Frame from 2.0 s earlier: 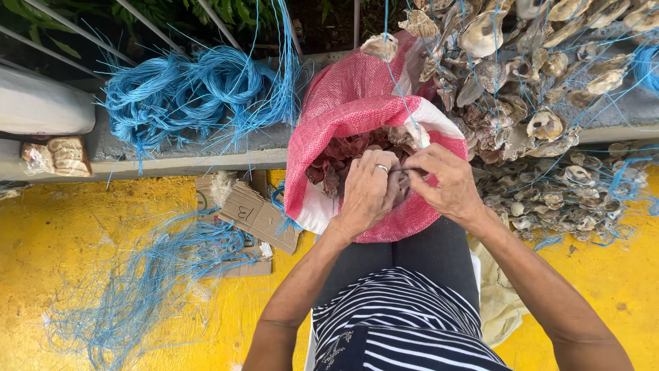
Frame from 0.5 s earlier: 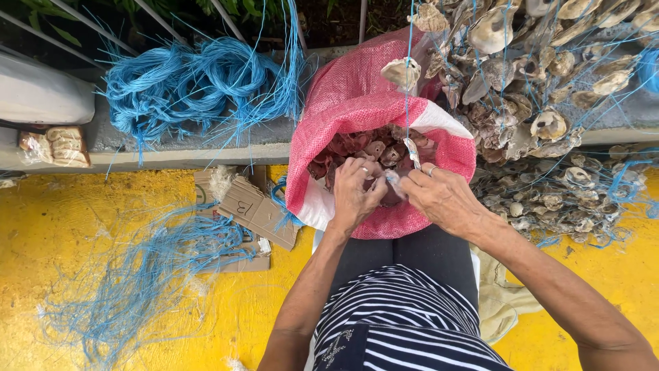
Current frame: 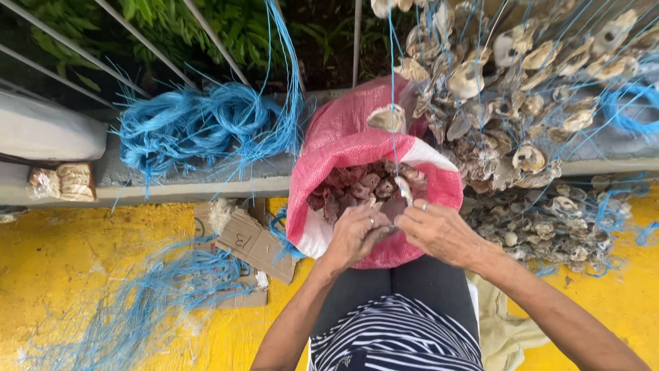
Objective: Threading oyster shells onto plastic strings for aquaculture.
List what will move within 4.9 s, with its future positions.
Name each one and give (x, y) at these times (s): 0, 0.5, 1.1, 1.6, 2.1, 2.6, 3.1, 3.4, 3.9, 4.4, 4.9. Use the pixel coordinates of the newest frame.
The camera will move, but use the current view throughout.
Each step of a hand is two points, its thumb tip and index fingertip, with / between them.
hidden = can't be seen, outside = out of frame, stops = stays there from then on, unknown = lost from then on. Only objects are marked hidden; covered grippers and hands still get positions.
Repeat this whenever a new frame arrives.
pink woven sack of shells: (373, 175) (373, 175) (373, 175) (373, 175) (373, 175) (373, 175) (373, 175) (373, 175) (369, 170) (367, 161) (370, 157)
blue string threaded with oyster shells: (395, 155) (400, 117) (437, 125) (459, 125) (477, 91) (460, 108) stops
long blue plastic string: hidden hidden hidden hidden hidden hidden (408, 208) (457, 198) (391, 147) (376, 127) (358, 123)
left hand: (385, 232)/(387, 226) (403, 231)/(406, 228) (347, 8)/outside outside outside outside (413, 230)/(418, 244) (373, 184)/(378, 180) (387, 125)/(389, 118) (373, 116)/(374, 106) (360, 164)/(359, 148)
right hand: (408, 235)/(403, 225) (425, 208)/(430, 188) (464, 212)/(453, 199) (480, 195)/(474, 189) (487, 154)/(508, 121) (462, 168)/(460, 142) (423, 184)/(408, 174) (468, 229)/(452, 231) (422, 175)/(415, 173) (425, 157)/(415, 150) (425, 165)/(418, 156)

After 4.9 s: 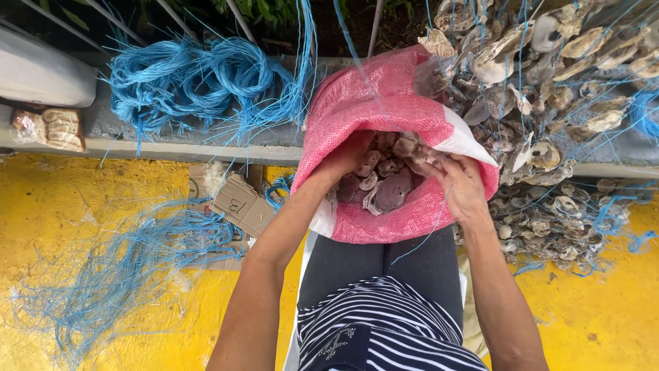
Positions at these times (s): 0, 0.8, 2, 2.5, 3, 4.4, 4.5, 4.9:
long blue plastic string: (383, 108) (409, 104) (454, 189) (556, 145) (538, 145) (507, 148) (500, 141) (475, 9)
round gray-green oyster shell: hidden hidden hidden (379, 168) (380, 172) (385, 198) (383, 206) (392, 212)
left hand: (371, 149)/(373, 132) (391, 89)/(387, 86) (372, 145)/(362, 126) (361, 155)/(373, 152) (364, 163)/(372, 158) (383, 182)/(390, 168) (385, 188)/(393, 185) (402, 195)/(408, 202)
right hand: (444, 158)/(438, 148) (452, 131)/(446, 123) (446, 248)/(431, 254) (487, 222)/(466, 218) (472, 219)/(452, 216) (429, 210)/(416, 206) (420, 210)/(409, 203) (415, 193)/(404, 171)

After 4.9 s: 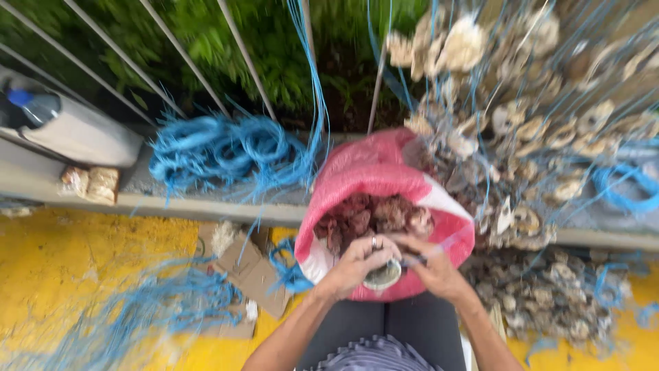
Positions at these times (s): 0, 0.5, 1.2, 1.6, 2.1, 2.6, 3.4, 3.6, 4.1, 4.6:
long blue plastic string: (417, 124) (401, 134) (455, 49) (486, 23) outside outside outside outside outside outside
round gray-green oyster shell: (382, 273) (357, 127) (384, 68) (365, 46) outside outside outside outside outside outside
left hand: (390, 257)/(396, 264) (363, 94)/(382, 113) (387, 21)/(405, 54) outside/(391, 27) outside outside outside outside outside outside
right hand: (401, 256)/(389, 236) (536, 221)/(528, 209) (499, 167)/(492, 150) (439, 37)/(415, 27) outside outside outside outside outside outside

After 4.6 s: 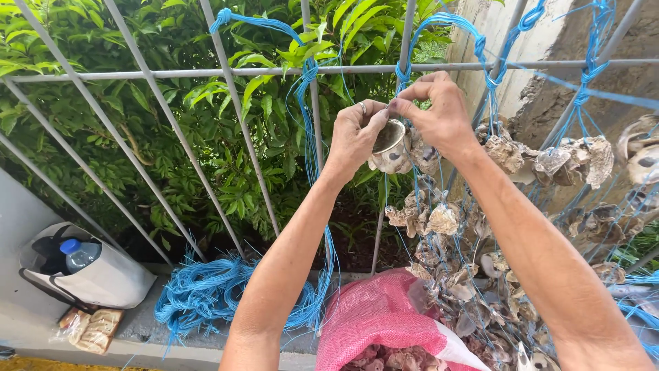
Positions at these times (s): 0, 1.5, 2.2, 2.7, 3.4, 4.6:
pink woven sack of shells: (393, 330) (393, 330) (393, 330) (393, 330) (406, 340) (397, 333)
long blue plastic string: (525, 72) (377, 244) (373, 264) (404, 256) (413, 275) (402, 260)
left hand: (385, 111)/(390, 115) (373, 126)/(376, 118) (379, 116)/(375, 118) (345, 151)/(338, 159) (384, 289)/(384, 272) (389, 306)/(376, 288)
right hand: (394, 108)/(400, 102) outside outside (428, 358)/(420, 352) (435, 319)/(430, 316) (416, 300)/(409, 299)

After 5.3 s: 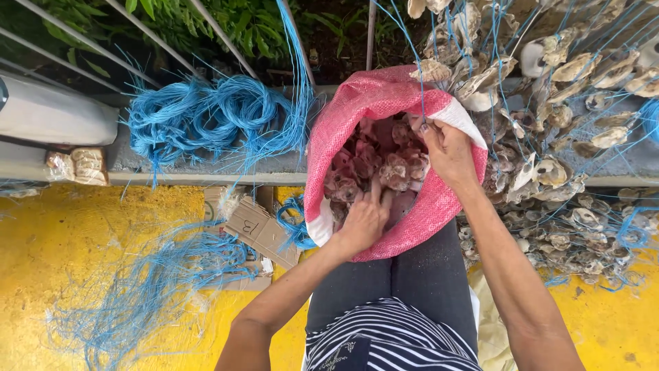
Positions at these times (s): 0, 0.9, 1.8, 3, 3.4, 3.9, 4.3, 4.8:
pink woven sack of shells: (393, 163) (386, 175) stops
long blue plastic string: (421, 82) (433, 110) (486, 128) (503, 124) (536, 133) (520, 130) (433, 123) (457, 131)
small gray and white oyster shell: hidden hidden (376, 166) (379, 194) (389, 196) (372, 197) stops
left hand: (374, 215)/(379, 181) (355, 150)/(349, 140) (370, 165)/(367, 156) (380, 200)/(383, 178) (390, 207)/(394, 181) (372, 203)/(373, 181) stops
right hand: (424, 128)/(416, 125) (431, 174)/(420, 172) (510, 267)/(499, 263) (398, 207)/(400, 188) (403, 199)/(406, 187) (390, 212)/(388, 194) (388, 218)/(386, 197) (391, 213)/(387, 193)

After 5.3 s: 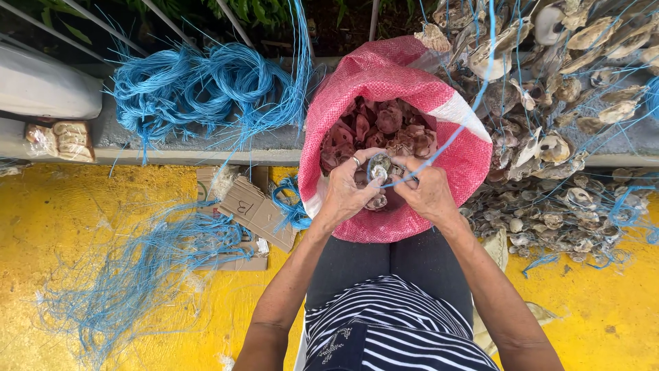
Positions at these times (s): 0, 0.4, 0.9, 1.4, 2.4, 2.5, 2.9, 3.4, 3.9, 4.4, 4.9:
long blue plastic string: (478, 99) (528, 108) (556, 113) (589, 108) (524, 111) (591, 113) (606, 115) (607, 115) (628, 110) (642, 147) (631, 108)
left hand: (381, 181)/(383, 152) (384, 181)/(384, 152) (382, 183)/(380, 155) (375, 178)/(372, 155) (383, 181)/(383, 161) (371, 176)/(373, 153) (364, 166)/(373, 157) (365, 162)/(368, 176) (373, 173)/(372, 162) (382, 117)/(387, 101) (381, 108)/(386, 97)
right hand: (394, 179)/(395, 160) (395, 180)/(395, 160) (394, 177)/(391, 160) (393, 184)/(397, 154) (400, 174)/(397, 157) (402, 175)/(397, 152) (396, 183)/(391, 167) (402, 176)/(402, 184) (418, 168)/(410, 170) (440, 215)/(438, 214) (446, 137)/(438, 126)

